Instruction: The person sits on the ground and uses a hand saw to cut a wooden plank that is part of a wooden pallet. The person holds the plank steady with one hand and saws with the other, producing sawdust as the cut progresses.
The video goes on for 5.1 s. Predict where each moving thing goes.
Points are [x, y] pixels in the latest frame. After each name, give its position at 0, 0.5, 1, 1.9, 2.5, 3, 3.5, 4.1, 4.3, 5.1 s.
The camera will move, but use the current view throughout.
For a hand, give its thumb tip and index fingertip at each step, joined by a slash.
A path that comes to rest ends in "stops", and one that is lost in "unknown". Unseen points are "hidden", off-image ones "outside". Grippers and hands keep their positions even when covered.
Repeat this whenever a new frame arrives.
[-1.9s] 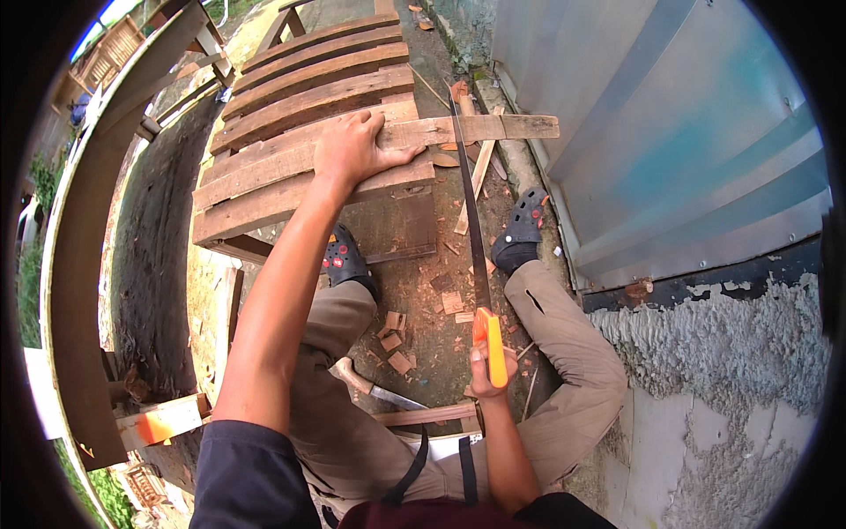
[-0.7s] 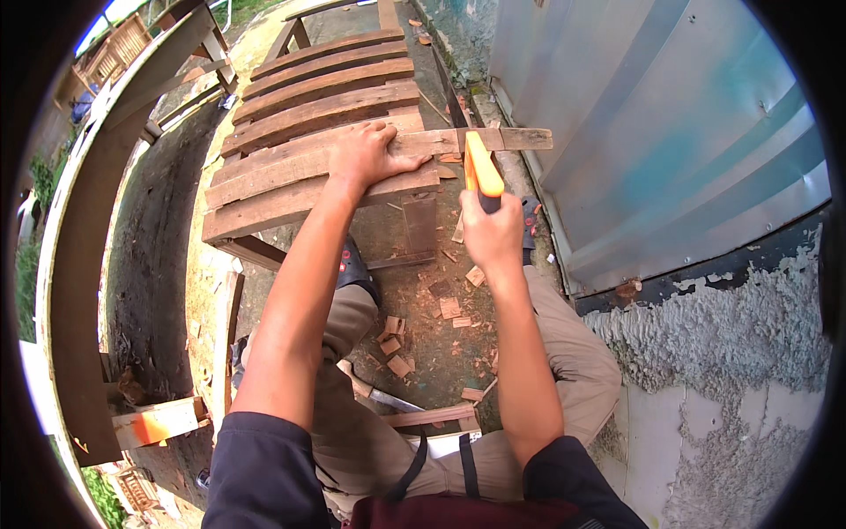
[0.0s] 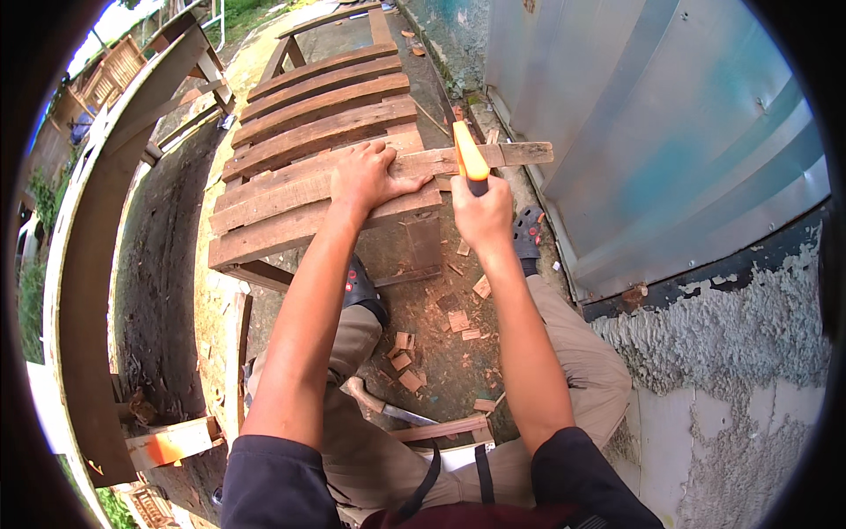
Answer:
hand saw with orange-yellow handle: [461, 132] [473, 160] [492, 283] [499, 306] [487, 254] [470, 146] [501, 308] [495, 274] [503, 299] [506, 289]
left hand: [427, 182]/[387, 166] [433, 185]/[392, 162] [426, 182]/[394, 154] [428, 182]/[395, 154] [430, 179]/[395, 151] [434, 180]/[400, 152] stops
right hand: [455, 176]/[460, 190] [465, 213]/[466, 225] [493, 363]/[495, 372] [499, 390]/[499, 397] [486, 332]/[489, 347] [468, 200]/[472, 218] [508, 400]/[509, 409] [501, 364]/[505, 379] [512, 385]/[513, 396] [514, 373]/[512, 383]

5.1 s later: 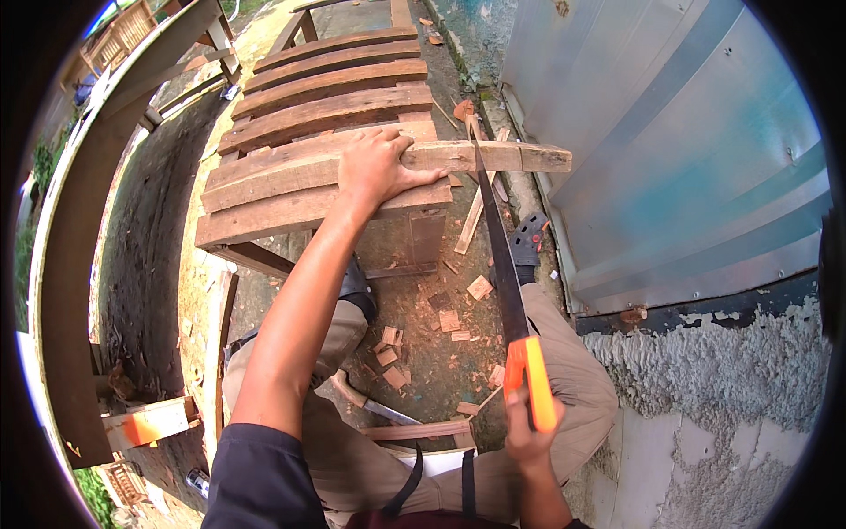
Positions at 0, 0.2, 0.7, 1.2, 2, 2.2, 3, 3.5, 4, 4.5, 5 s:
hand saw with orange-yellow handle: [509, 294] [493, 135] [491, 326] [484, 211] [487, 206] [492, 307] [494, 319] [488, 202] [491, 147] [488, 316] [488, 248]
right hand: [509, 383]/[506, 392] [488, 195]/[489, 217] [486, 414]/[484, 423] [475, 275]/[475, 292] [478, 274]/[478, 290] [482, 401]/[483, 408] [486, 412]/[485, 411] [480, 275]/[481, 292] [479, 202]/[480, 218] [480, 392]/[481, 394] [480, 313]/[480, 325]

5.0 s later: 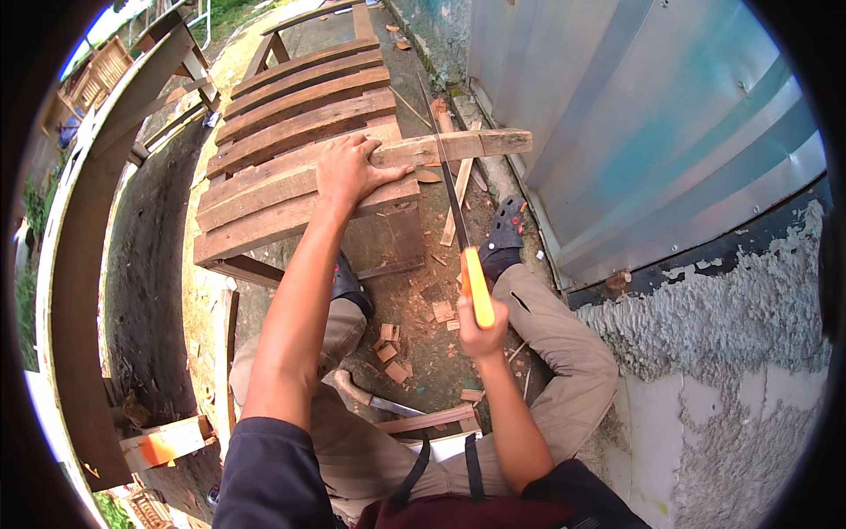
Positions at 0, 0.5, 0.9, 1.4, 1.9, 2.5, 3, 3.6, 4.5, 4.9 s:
hand saw with orange-yellow handle: [463, 238] [454, 149] [473, 304] [450, 145] [474, 222] [469, 223] [437, 109] [453, 162] [438, 111] [487, 281]
right hand: [463, 300]/[465, 311] [453, 209]/[456, 225] [474, 381]/[477, 388] [444, 202]/[448, 214] [485, 289]/[484, 306] [496, 290]/[497, 285] [449, 123]/[462, 133] [479, 198]/[481, 212] [453, 131]/[462, 143] [522, 404]/[517, 376]

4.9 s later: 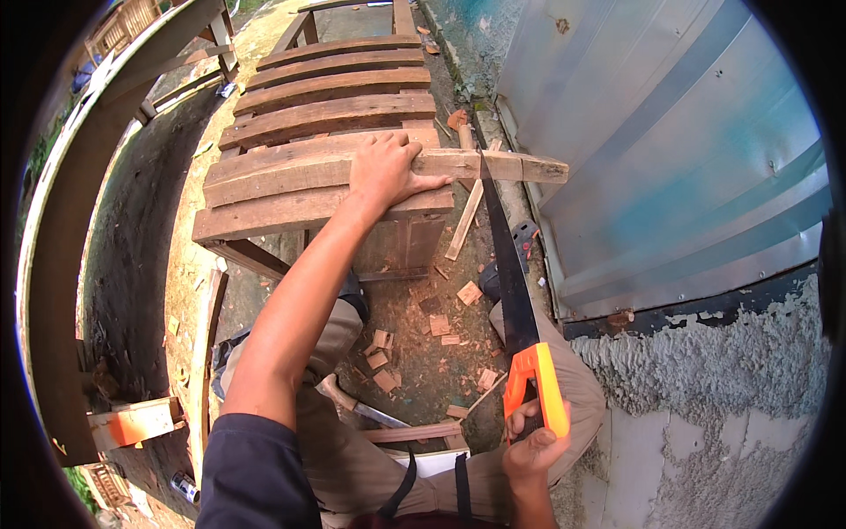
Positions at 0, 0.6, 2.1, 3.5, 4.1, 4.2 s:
hand saw with orange-yellow handle: [516, 304] [502, 240] [498, 188] [490, 129] [501, 145] [491, 129]
right hand: [544, 427]/[530, 399] [523, 317]/[516, 310] [503, 235]/[503, 239] [496, 151]/[500, 171] [522, 206]/[513, 211] [505, 154]/[505, 161]

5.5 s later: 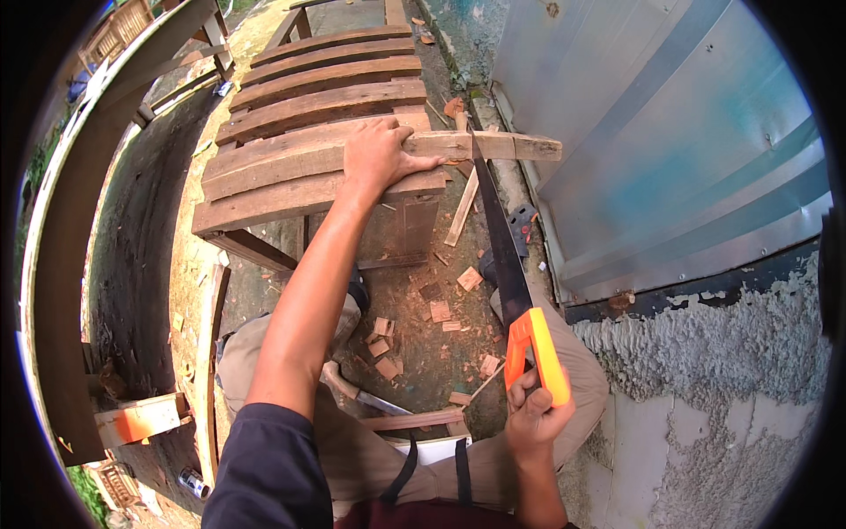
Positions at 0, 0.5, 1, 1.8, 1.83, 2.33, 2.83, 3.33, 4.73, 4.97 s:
hand saw with orange-yellow handle: [510, 278] [493, 196] [483, 111] [480, 119] [485, 127] [504, 236] [496, 267] [482, 111] [501, 252] [484, 125]
right hand: [535, 368]/[524, 356] [499, 237]/[496, 246] [487, 132]/[487, 156] [475, 148]/[478, 169] [474, 161]/[477, 179] [506, 300]/[502, 299] [491, 336]/[494, 335] [473, 146]/[473, 161] [502, 315]/[499, 320] [478, 165]/[476, 183]

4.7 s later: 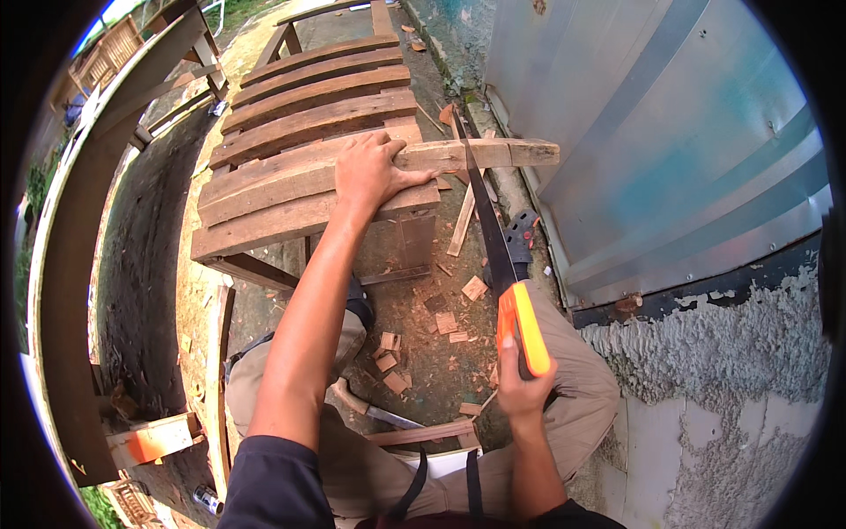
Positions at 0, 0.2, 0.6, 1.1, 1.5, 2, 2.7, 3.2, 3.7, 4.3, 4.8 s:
hand saw with orange-yellow handle: [500, 264] [475, 133] [500, 319] [477, 163] [506, 306] [495, 234] [483, 182] [483, 148] [504, 320] [490, 272] [473, 117]
right hand: [504, 330]/[501, 334] [471, 176]/[470, 194] [502, 397]/[500, 401] [477, 221]/[476, 233] [509, 379]/[507, 386] [500, 306]/[500, 311] [486, 236]/[489, 255] [487, 210]/[487, 226] [507, 402]/[504, 401] [487, 345]/[488, 347] [464, 168]/[467, 178]

